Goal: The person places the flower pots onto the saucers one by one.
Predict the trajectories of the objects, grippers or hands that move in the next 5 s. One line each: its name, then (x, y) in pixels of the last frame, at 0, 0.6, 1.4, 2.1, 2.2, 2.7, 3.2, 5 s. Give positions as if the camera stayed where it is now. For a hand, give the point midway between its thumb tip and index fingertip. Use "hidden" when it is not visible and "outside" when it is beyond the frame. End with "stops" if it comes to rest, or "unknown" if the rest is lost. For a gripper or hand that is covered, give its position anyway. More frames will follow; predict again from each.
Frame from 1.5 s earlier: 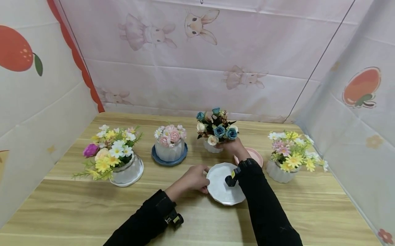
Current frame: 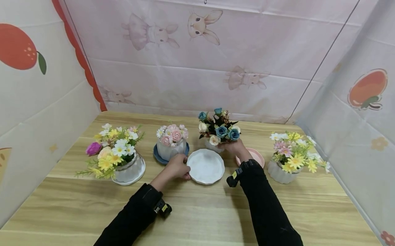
white scalloped saucer: (206, 167) (206, 167) (206, 167) (206, 168) (206, 169) (206, 177) (206, 180) (216, 160)
white pot of blue and cream roses: (218, 133) (218, 133) (219, 128) (216, 135) (215, 139) (210, 150) (206, 154) (217, 139)
left hand: (186, 168) (187, 165) (186, 165) (187, 165) (187, 165) (187, 164) (187, 164) (198, 151)
right hand: (217, 141) (214, 140) (217, 132) (214, 138) (213, 141) (207, 153) (205, 160) (219, 144)

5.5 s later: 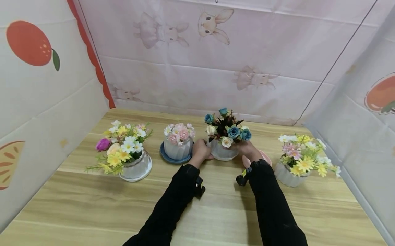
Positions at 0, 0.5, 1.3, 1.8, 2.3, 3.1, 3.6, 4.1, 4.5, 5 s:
left hand: (205, 146) (205, 145) (210, 151) (215, 157) (210, 165) (229, 169) (231, 171) (240, 167) stops
right hand: (226, 141) (225, 140) (224, 142) (229, 149) (233, 161) (251, 169) (275, 183) unknown

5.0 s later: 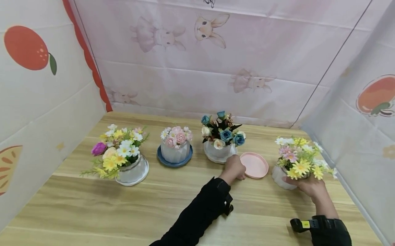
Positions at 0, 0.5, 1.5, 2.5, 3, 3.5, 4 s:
white pot of yellow, pink and white daisies: (296, 163) (295, 163) (297, 155) (264, 152) (262, 153) (271, 155) (272, 155)
pink saucer: (254, 165) (254, 165) (254, 165) (256, 174) (256, 175) (262, 177) (262, 177)
left hand: (239, 169) (239, 169) (240, 169) (241, 166) (243, 164) (249, 171) (253, 170)
right hand: (291, 166) (292, 168) (291, 158) (260, 154) (259, 156) (270, 160) (269, 161)

